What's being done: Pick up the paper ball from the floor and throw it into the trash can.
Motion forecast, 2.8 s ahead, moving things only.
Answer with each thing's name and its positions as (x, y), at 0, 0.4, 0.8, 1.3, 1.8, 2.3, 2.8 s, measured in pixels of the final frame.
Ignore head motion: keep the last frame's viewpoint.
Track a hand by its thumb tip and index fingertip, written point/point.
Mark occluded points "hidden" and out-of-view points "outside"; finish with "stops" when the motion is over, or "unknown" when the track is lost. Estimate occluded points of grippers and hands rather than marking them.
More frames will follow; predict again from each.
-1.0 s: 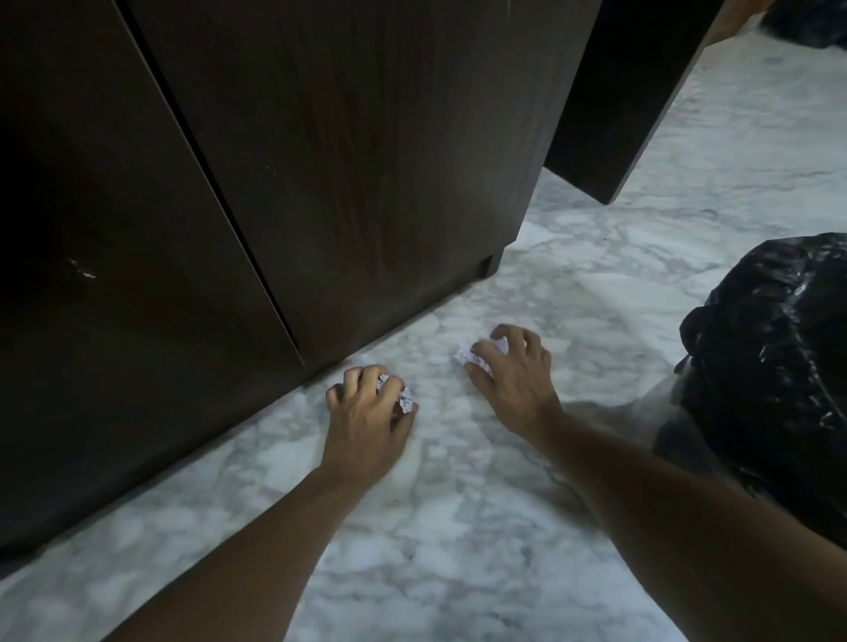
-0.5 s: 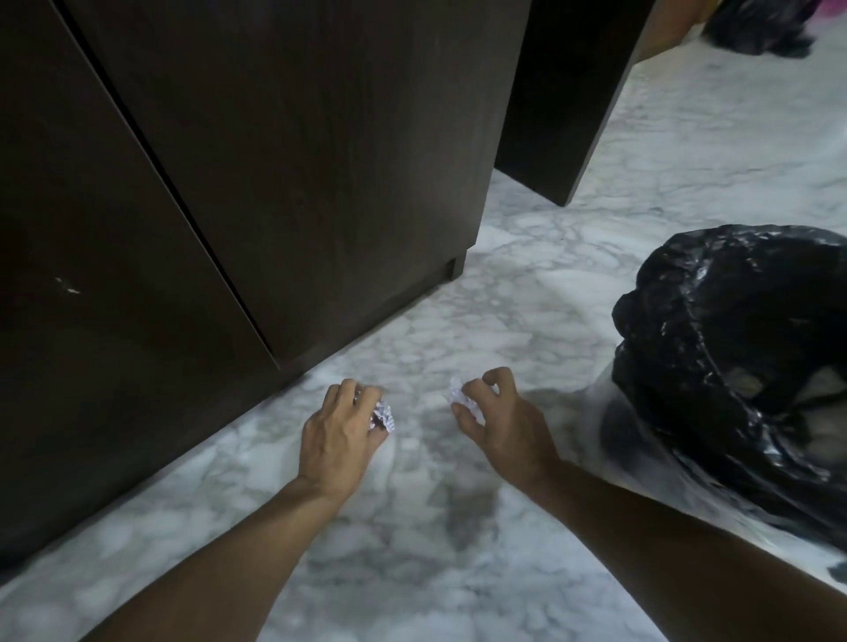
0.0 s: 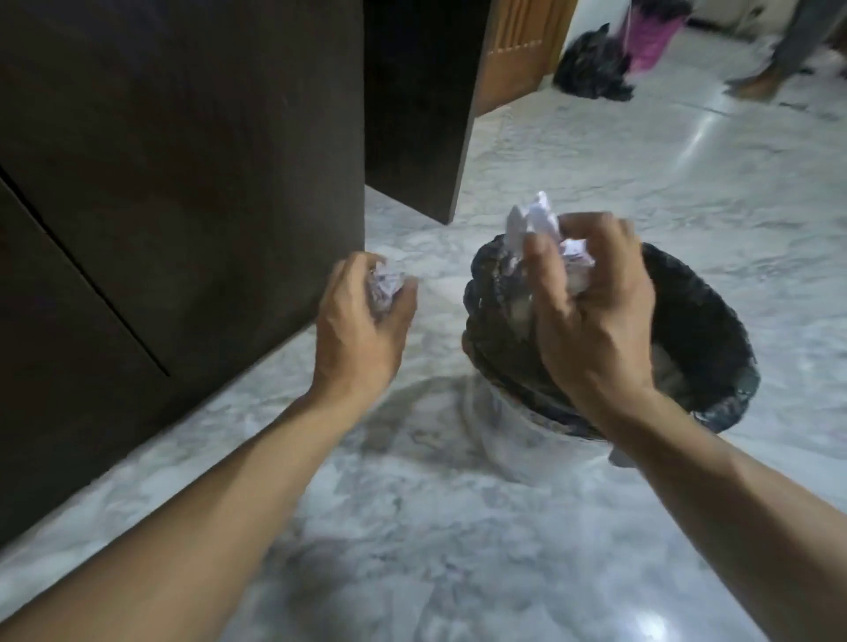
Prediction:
crumpled white paper ball: (383, 287) (607, 285) (607, 381) (607, 381) hidden hidden hidden
crumpled white paper ball: (549, 246) (674, 275) hidden hidden hidden hidden hidden
trash can with black liner: (602, 357) (602, 357) (602, 357) (550, 341) (474, 259) (452, 232) (444, 223)
left hand: (411, 276)/(393, 276) (609, 303)/(609, 229) (598, 312)/(589, 246) (589, 362)/(488, 271) (473, 233)/(405, 192) (441, 203)/(385, 165) (436, 217)/(390, 171)
right hand: (540, 237)/(542, 243) (656, 278)/(668, 273) (670, 309)/(695, 280) (622, 382)/(681, 362) (498, 241)/(563, 220) (468, 209)/(538, 180) (463, 198)/(522, 173)

